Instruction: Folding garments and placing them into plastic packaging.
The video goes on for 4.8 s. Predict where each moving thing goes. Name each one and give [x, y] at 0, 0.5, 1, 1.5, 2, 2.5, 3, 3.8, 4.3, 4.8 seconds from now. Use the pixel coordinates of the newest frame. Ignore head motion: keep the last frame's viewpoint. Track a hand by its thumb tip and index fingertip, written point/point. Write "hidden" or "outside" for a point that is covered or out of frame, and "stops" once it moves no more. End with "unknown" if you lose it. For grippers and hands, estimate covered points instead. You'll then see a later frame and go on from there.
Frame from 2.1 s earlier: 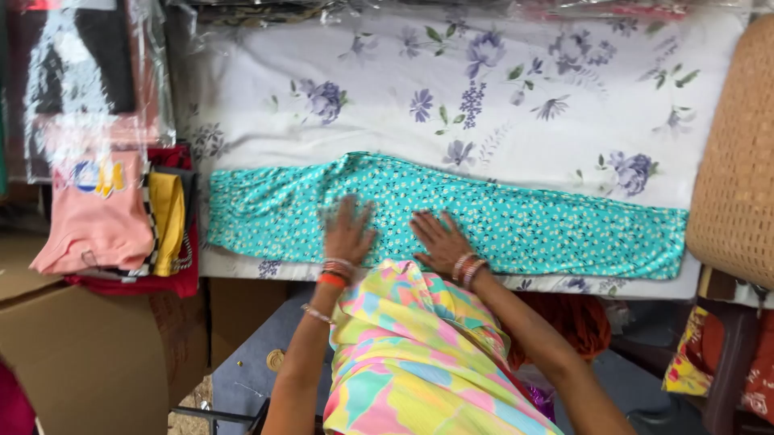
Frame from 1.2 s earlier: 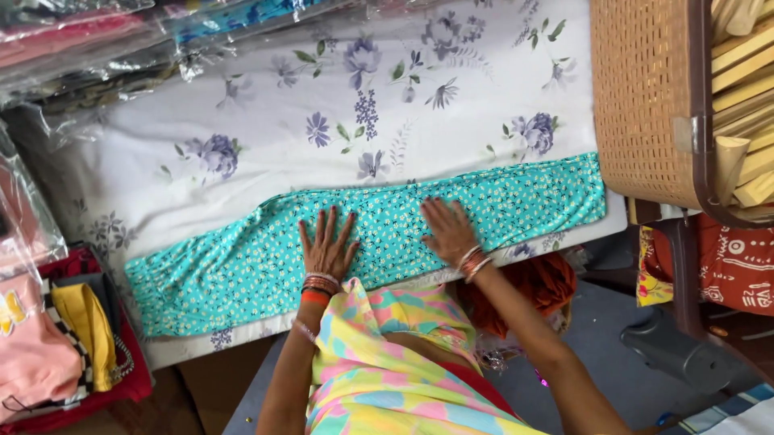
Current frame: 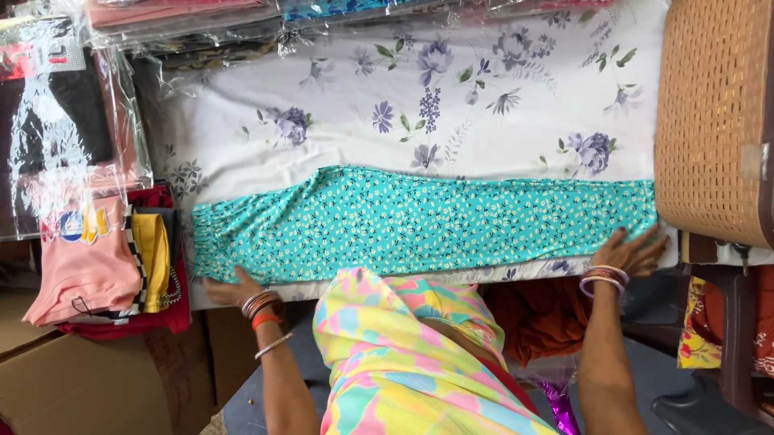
turquoise floral pants: [423, 224] [409, 220] [425, 217] [421, 216] [413, 255] [429, 195] [430, 186] [428, 183] [417, 190] [418, 198]
left hand: [241, 263]/[205, 272] [205, 263]/[178, 284] [207, 257]/[204, 248] [174, 264]/[176, 252] [101, 309]/[108, 305] [192, 178]/[185, 163] [299, 245]/[283, 246] [284, 234]/[264, 235] [194, 216]/[180, 228] [343, 199]/[315, 172]
right hand: [621, 224]/[659, 220] [622, 224]/[641, 228] [655, 223]/[677, 225] [667, 216]/[692, 198] [685, 231]/[698, 215] [645, 169]/[662, 163] [621, 188]/[632, 181] [637, 189]/[656, 189] [545, 182]/[574, 160] [421, 213]/[431, 178]

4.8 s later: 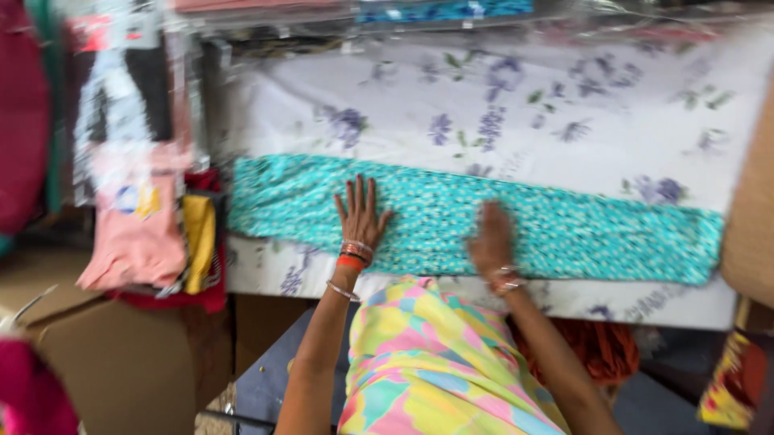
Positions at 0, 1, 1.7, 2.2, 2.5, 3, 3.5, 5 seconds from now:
turquoise floral pants: [466, 226] [466, 226] [466, 226] [466, 226] [466, 226] [466, 226] [455, 204] [484, 185]
left hand: [391, 210]/[368, 178] [338, 143]/[314, 122] [345, 232]/[323, 207] [406, 201]/[406, 168] [337, 141]/[323, 118] [317, 147]/[312, 119] [259, 164]/[262, 146] [236, 194]/[237, 183]
right hand: [469, 235]/[487, 203] [673, 204]/[714, 187] [612, 245]/[644, 228] [472, 247]/[481, 211] [675, 203]/[710, 188] [685, 206]/[721, 187] [670, 211]/[683, 177] [704, 250]/[710, 231]

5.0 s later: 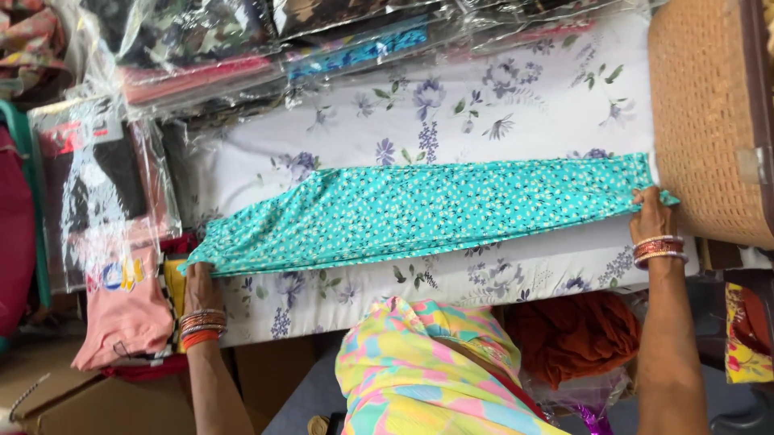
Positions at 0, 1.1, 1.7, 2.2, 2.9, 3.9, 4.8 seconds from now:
turquoise floral pants: [429, 209] [437, 229] [437, 229] [437, 229] [455, 216] [444, 224] [444, 224]
left hand: [210, 275]/[209, 265] [391, 251]/[381, 222] [335, 197]/[322, 175] [404, 232]/[395, 203] [330, 194]/[312, 173] [342, 223]/[336, 217] [345, 208]/[323, 189]
right hand: [645, 215]/[642, 196] [468, 240]/[477, 206] [594, 197]/[629, 176] [496, 240]/[498, 214] [634, 208]/[663, 187] [477, 226]/[489, 194] [366, 252]/[361, 211]

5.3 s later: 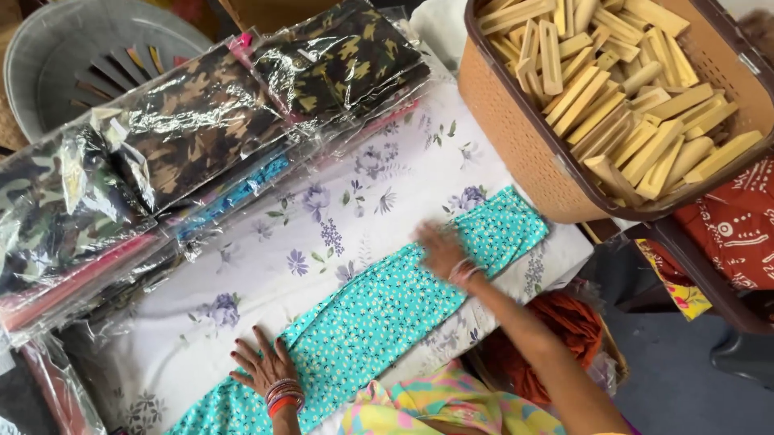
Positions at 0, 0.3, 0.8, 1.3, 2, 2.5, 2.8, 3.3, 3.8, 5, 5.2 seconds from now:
turquoise floral pants: [369, 321] [369, 321] [369, 321] [369, 321] [360, 330] [321, 369] [305, 377] [313, 363] [343, 338] stops
left hand: [277, 340]/[254, 327] [281, 340]/[257, 328] [289, 337]/[257, 325] [302, 332]/[266, 318] [331, 323]/[330, 310] [350, 325]/[353, 319] [381, 287]/[382, 292] [415, 262]/[421, 269] [416, 253]/[421, 250] [316, 350]/[282, 340] [326, 340]/[287, 329]
right hand: [417, 263]/[417, 233] [485, 209]/[495, 184] [489, 208]/[501, 181] [500, 210]/[523, 191] [470, 234]/[482, 221] [370, 397]/[354, 381] [361, 370]/[348, 347] [377, 303]/[381, 265] [437, 255]/[429, 240] [423, 335]/[426, 316] [418, 342]/[418, 328]

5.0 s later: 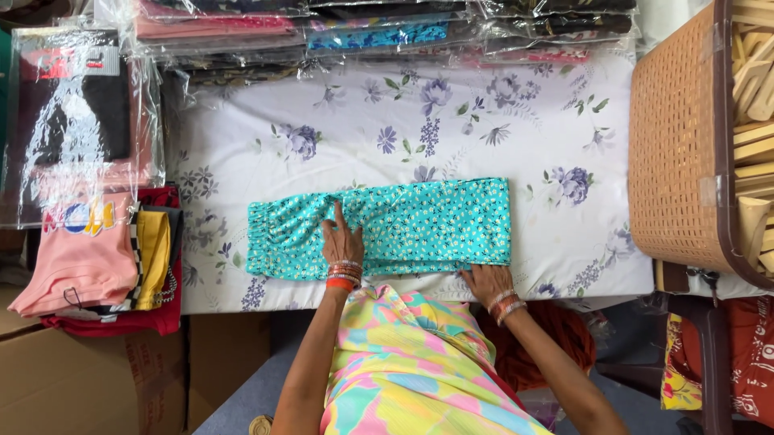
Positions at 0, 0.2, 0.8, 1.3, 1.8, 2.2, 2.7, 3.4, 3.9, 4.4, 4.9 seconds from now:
turquoise floral pants: [381, 228] [381, 228] [381, 228] [381, 228] [379, 232] [348, 234] [331, 213] [299, 211] [299, 211] [316, 210] [414, 188]
left hand: [361, 226]/[339, 199] [379, 223]/[355, 192] [376, 213]/[363, 188] [371, 204]/[353, 181] [403, 220]/[390, 202] [372, 238]/[395, 229] [349, 252]/[371, 248] [314, 213]/[302, 183] [269, 203]/[253, 178] [276, 212]/[263, 202] [365, 236]/[362, 236]
right hand: [461, 269]/[470, 255] [462, 271]/[466, 260] [464, 203]/[487, 178] [503, 199]/[536, 188] [485, 217]/[500, 211] [426, 206]/[431, 186] [289, 221]/[293, 193] [322, 193]/[337, 161] [338, 192]/[358, 164] [364, 211]/[390, 196] [447, 147]/[458, 119]

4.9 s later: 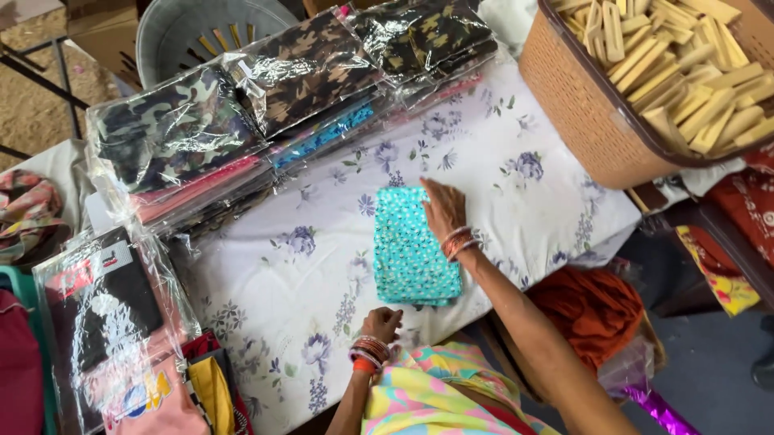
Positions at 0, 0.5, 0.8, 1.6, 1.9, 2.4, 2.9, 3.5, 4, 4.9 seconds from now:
turquoise floral pants: [415, 247] [426, 221] stops
clear plastic bag: hidden hidden hidden hidden hidden hidden hidden [549, 333] [572, 308] [382, 222]
left hand: [398, 310]/[395, 313] [445, 300]/[440, 268] [441, 310]/[439, 280] [426, 300]/[422, 270] [414, 298]/[413, 270] [425, 295]/[421, 268] [428, 290]/[423, 264] [425, 294]/[422, 267] [413, 287]/[416, 264] [374, 219]/[366, 204]
right hand: [423, 204]/[419, 180] [426, 237]/[411, 217] [422, 186]/[419, 163] [447, 256]/[446, 229] [515, 338]/[527, 318] [546, 354]/[551, 349] [560, 354]/[558, 354] [563, 313]/[568, 318] [622, 276]/[620, 273] [588, 191]/[558, 175]

